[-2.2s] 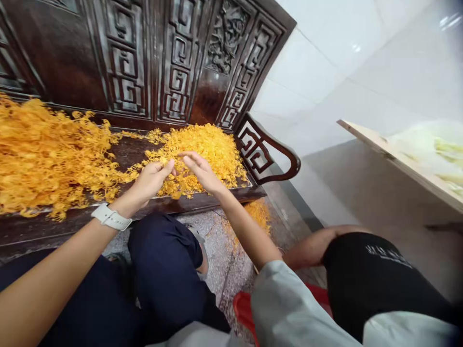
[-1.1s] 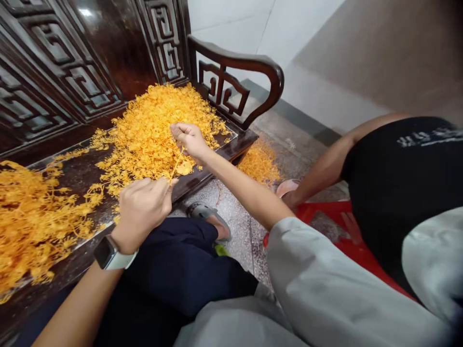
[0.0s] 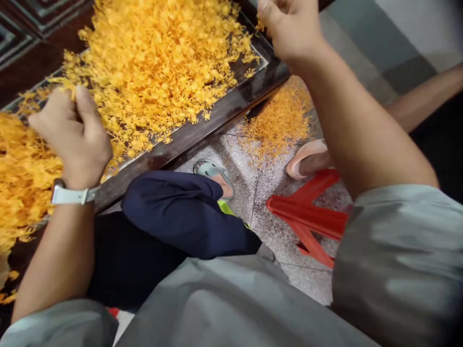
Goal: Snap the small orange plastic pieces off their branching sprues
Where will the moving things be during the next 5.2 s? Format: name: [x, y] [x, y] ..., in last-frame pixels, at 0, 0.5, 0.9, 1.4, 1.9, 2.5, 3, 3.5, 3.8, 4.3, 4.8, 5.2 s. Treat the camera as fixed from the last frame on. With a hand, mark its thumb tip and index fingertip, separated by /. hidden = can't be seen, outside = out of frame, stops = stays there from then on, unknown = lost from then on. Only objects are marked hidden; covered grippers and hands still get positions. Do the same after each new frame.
orange branching plastic sprue: [72, 94] [116, 158] [100, 185] [76, 224] [65, 213] [59, 175] [87, 149] [39, 124] [75, 131] [106, 138] [119, 128] [109, 153]
left hand: [83, 97]/[75, 130] [100, 98]/[95, 101] unknown

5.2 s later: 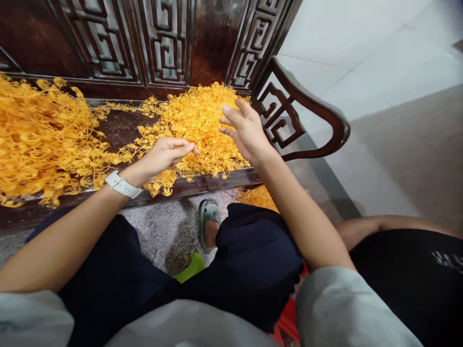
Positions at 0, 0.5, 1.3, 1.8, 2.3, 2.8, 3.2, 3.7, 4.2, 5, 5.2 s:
orange branching plastic sprue: [168, 175] [176, 177] [172, 172] [177, 166] [183, 166] [174, 173] [117, 105] [144, 125] [159, 129] [154, 142] [166, 158]
left hand: [195, 151]/[195, 159] [194, 140]/[192, 143] [182, 138]/[184, 145] [173, 132]/[181, 129] [178, 130]/[176, 125] [178, 138]/[176, 123] [121, 112]/[106, 92] [139, 111]/[137, 106] [145, 107]/[138, 101] [161, 117]/[149, 111] [175, 140]/[172, 146]
right hand: [221, 111]/[224, 108] [207, 119]/[196, 128] [240, 112]/[242, 112] [222, 110]/[220, 117] [184, 146]/[191, 150] [176, 141]/[186, 144] [154, 281]/[167, 289] [210, 125]/[215, 122] [185, 135]/[185, 137] [201, 108]/[210, 121] [211, 103]/[217, 117]

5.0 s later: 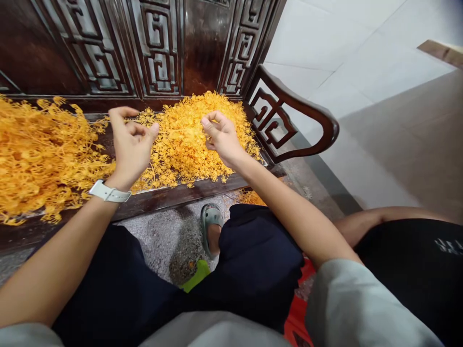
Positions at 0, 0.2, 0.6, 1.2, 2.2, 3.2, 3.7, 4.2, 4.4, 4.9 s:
orange branching plastic sprue: [153, 149] [166, 164] [135, 144] [164, 146] [166, 142] [163, 143] [162, 143] [149, 134] [123, 111] [125, 51]
left hand: [159, 125]/[147, 120] [174, 146]/[171, 152] [135, 122]/[136, 130] [153, 133]/[160, 137] [163, 133]/[161, 144] unknown
right hand: [197, 114]/[207, 126] [206, 108]/[213, 122] [180, 179]/[168, 189] [212, 109]/[205, 115] [183, 138]/[184, 141] [188, 114]/[197, 106] [179, 125]/[182, 128] [145, 166]/[176, 182] [141, 291]/[165, 284] [221, 105]/[210, 115]

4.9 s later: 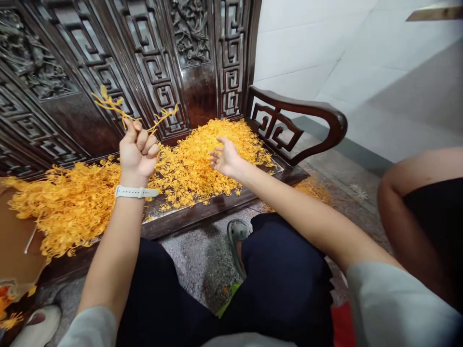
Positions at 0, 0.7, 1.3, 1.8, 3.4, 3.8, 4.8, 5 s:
orange branching plastic sprue: [145, 125] [166, 147] [127, 143] [118, 147] [90, 137] [118, 145] [160, 158] [169, 173]
left hand: [126, 120]/[138, 131] [143, 119]/[152, 133] [99, 126]/[111, 130] [82, 128]/[99, 128] [43, 135]/[58, 135] [88, 133]/[93, 139] [164, 144]/[154, 163] [179, 162]/[178, 159]
right hand: [214, 134]/[209, 143] [177, 172]/[188, 175] [149, 198]/[161, 202] [141, 212]/[159, 215] [169, 244]/[179, 243] [198, 151]/[198, 150] [178, 150]/[184, 152] [176, 149]/[185, 149]

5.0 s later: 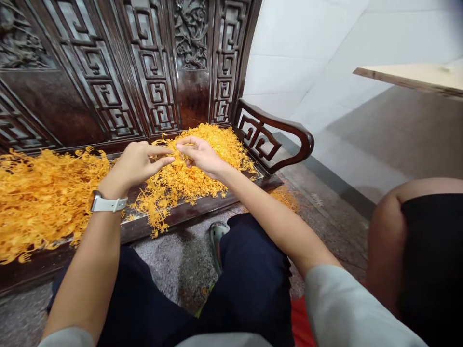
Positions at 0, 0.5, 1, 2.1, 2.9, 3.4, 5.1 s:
orange branching plastic sprue: [161, 169] [149, 150] [84, 132] [161, 152] [154, 135] [163, 146] [176, 171]
left hand: [173, 158]/[172, 155] [148, 149]/[156, 150] [89, 134]/[96, 141] [167, 155]/[160, 149] [155, 130]/[147, 131] [165, 129]/[158, 132] [183, 161]/[176, 159]
right hand: [172, 145]/[179, 146] [157, 155]/[169, 163] [142, 286]/[144, 278] [173, 180]/[160, 187] [205, 132]/[208, 134] [173, 151]/[173, 162] [196, 146]/[201, 151]

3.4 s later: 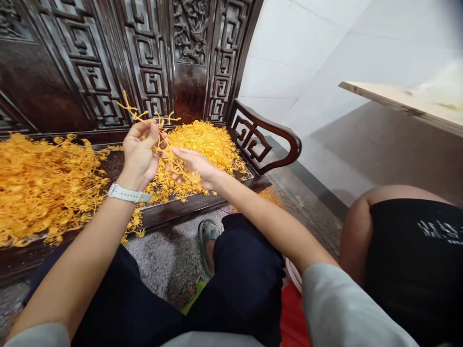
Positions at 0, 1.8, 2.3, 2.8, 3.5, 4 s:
orange branching plastic sprue: [158, 140] [169, 167] [154, 152] [157, 153] [153, 172] [112, 162]
left hand: [160, 122]/[153, 125] [177, 157]/[170, 155] [163, 152]/[153, 145] [161, 145]/[158, 143] [149, 154]/[144, 151] [108, 151]/[102, 148]
right hand: [168, 146]/[167, 157] [190, 143]/[195, 149] unknown

